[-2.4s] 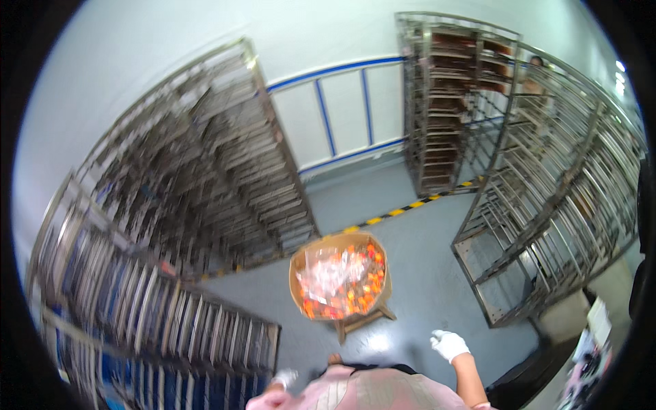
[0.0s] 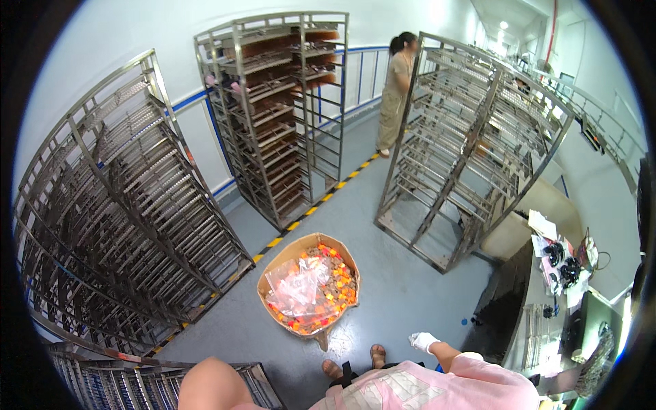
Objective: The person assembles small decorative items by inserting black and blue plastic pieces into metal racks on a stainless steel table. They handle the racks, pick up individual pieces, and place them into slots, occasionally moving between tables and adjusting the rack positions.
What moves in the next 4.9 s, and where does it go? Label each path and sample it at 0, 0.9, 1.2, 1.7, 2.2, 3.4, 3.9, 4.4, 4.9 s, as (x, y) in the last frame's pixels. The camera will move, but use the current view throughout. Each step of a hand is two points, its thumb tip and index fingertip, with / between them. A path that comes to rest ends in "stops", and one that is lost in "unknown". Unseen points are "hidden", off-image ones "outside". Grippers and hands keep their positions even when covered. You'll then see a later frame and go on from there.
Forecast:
black sunglass lens molding: hidden (554, 282) (554, 282) (554, 289) (570, 301) (566, 291) (574, 320) (556, 343) (568, 332)
right hand: (410, 343)/(410, 343) (499, 333)/(494, 331) (535, 332)/(535, 329) (532, 343)/(532, 342) (570, 312)/(568, 303) (566, 305)/(567, 298) (567, 320)/(566, 318) (552, 349)/(558, 356) (563, 333)/(560, 337)

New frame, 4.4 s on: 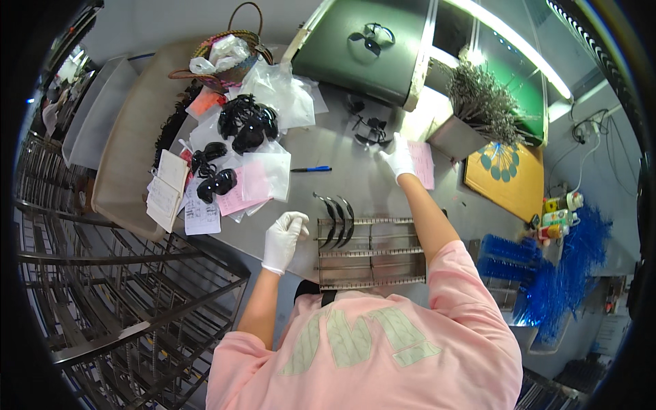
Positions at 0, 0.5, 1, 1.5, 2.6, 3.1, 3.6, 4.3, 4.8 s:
black sunglass lens molding: (371, 139) (378, 158) (376, 254) (356, 225) (357, 222) (357, 222) (357, 222) (357, 222) hidden
black sunglass lens molding: (365, 115) (365, 115) (365, 115) (365, 115) (309, 200) (307, 239) (401, 227) (375, 220) hidden
black sunglass lens molding: (212, 172) (212, 172) (212, 172) (212, 172) (212, 172) (212, 172) (212, 172) (216, 169) (306, 197)
left hand: (298, 217)/(305, 219) (296, 231)/(300, 228) (347, 247)/(348, 241) (210, 158)/(209, 149) (324, 224)/(327, 229) (320, 262)/(321, 268) (224, 225)/(220, 220) (205, 158)/(198, 159) (278, 208)/(267, 205)
right hand: (381, 153)/(395, 135) (376, 171)/(380, 173) (383, 252)/(376, 235) (359, 224)/(362, 218) (392, 224)/(386, 212) (363, 222)/(365, 221) (394, 215)/(392, 209) (376, 228)/(381, 221) (355, 205)/(318, 228)

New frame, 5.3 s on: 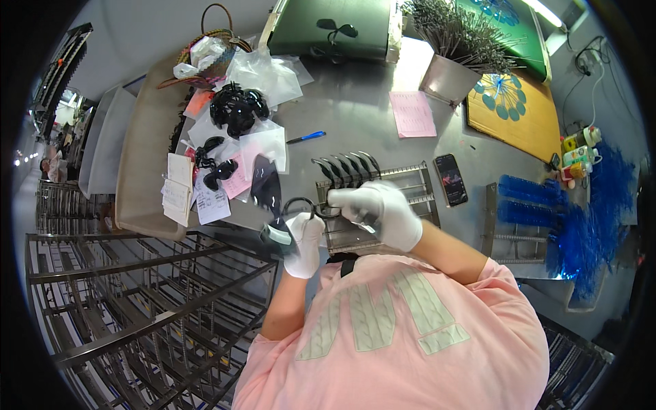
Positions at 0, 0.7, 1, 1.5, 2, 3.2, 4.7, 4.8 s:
black sunglass lens molding: (334, 40) (334, 40) (334, 40) (334, 40) (334, 40) (341, 196) (412, 165) (409, 165)
black sunglass lens molding: (302, 207) (314, 190) (374, 199) (414, 176) (404, 173) hidden hidden hidden
left hand: (306, 213)/(314, 225) (309, 221)/(318, 220) (344, 214)/(340, 208) (204, 210)/(188, 201) (257, 202)/(251, 191) (350, 201)/(356, 202) (180, 205)/(172, 200) (195, 202)/(189, 196)
right hand: (348, 204)/(335, 188) (383, 171)/(393, 171) (371, 192)/(346, 197) (409, 166)/(405, 158) (401, 172)/(400, 170) (394, 183)/(382, 181) (414, 165)/(417, 164) (413, 165)/(417, 164)

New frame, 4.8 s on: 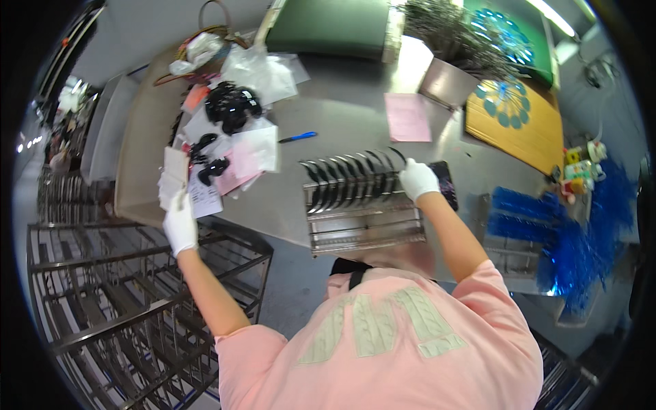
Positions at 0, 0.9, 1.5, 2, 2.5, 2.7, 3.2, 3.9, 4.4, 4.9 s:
black sunglass lens molding: (208, 159) (239, 173) (264, 201) (283, 256) (339, 289) (347, 254) (326, 244) (314, 250) stops
thin metal rod: hidden hidden hidden hidden hidden hidden hidden hidden (322, 124) (273, 192)
left hand: (186, 199)/(181, 193) (231, 189)/(231, 179) (279, 219)/(294, 232) (315, 270)/(321, 275) (306, 276)/(318, 283) (182, 320)/(180, 306) (228, 201)/(224, 188) (284, 204)/(285, 193) (287, 196)/(279, 179) (264, 186)/(268, 185)
right hand: (404, 169)/(410, 168) (335, 188)/(294, 220) (401, 184)/(393, 172) (410, 187)/(407, 173) (348, 269)/(332, 261) (343, 246)/(337, 236) (332, 243)/(334, 239) (438, 91)/(441, 81) (362, 107)/(360, 103) (341, 200)/(314, 181)

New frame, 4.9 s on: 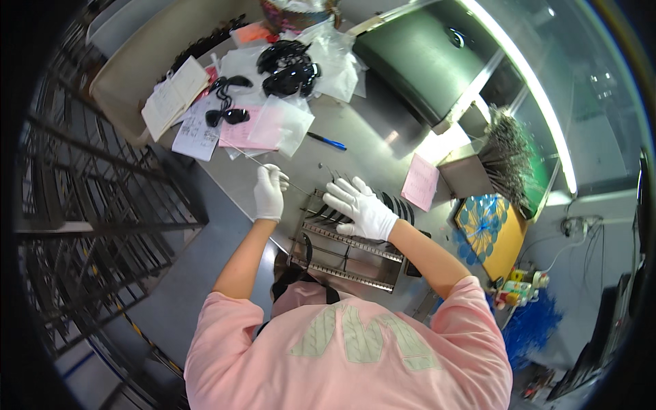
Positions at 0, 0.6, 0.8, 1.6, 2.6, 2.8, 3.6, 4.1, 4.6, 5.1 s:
slotted metal rack for black lenses: (351, 244) (351, 244) (351, 244) (351, 244) (350, 243) (342, 233) (338, 218) stops
thin metal rod: (275, 175) (295, 183) (303, 189) (288, 181) hidden hidden hidden hidden hidden hidden
wheel of blue lenses: (521, 181) (521, 181) (521, 181) (521, 181) (521, 181) (521, 181) (521, 181) (521, 181) (479, 196) (498, 286)
left hand: (271, 164)/(273, 166) (272, 169)/(274, 169) (286, 173)/(289, 174) (283, 167)/(287, 167) (314, 200)/(307, 185) (309, 195)/(306, 184) (377, 289)/(384, 285) (402, 306)/(401, 288) (397, 302)/(402, 289) (452, 299)/(456, 273)
right hand: (343, 223)/(330, 192) (350, 226)/(338, 197) (352, 227)/(339, 198) (374, 225)/(360, 204) (405, 210)/(404, 202) (404, 201)/(401, 204) (431, 279)/(425, 276) (480, 253)/(481, 246) (473, 198)/(473, 197) (492, 283)/(490, 279)

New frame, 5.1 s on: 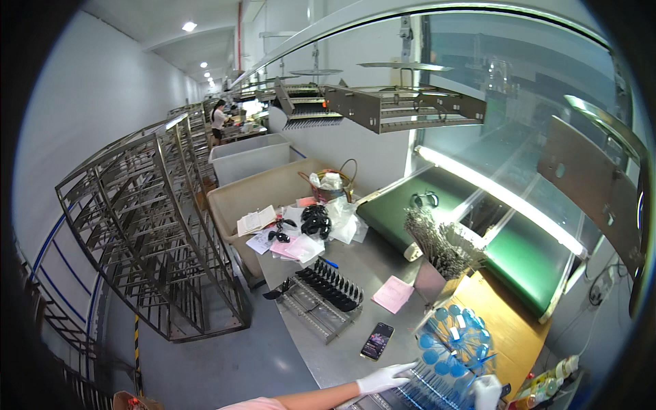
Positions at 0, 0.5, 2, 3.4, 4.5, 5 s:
wheel of blue lenses: (455, 333) (455, 333) (452, 342) (373, 347) (450, 355) (458, 390)
wheel of blue lenses: (461, 364) (430, 374) (310, 344) hidden hidden hidden
left hand: (407, 383)/(415, 359) (438, 383)/(449, 349) (329, 351)/(322, 316) (358, 350)/(379, 340) (398, 396)/(424, 393) outside/(443, 409)
right hand: (476, 380)/(476, 378) (444, 385)/(458, 365) (459, 334)/(458, 336) (379, 389)/(364, 390) outside/(358, 405) outside/(364, 405)

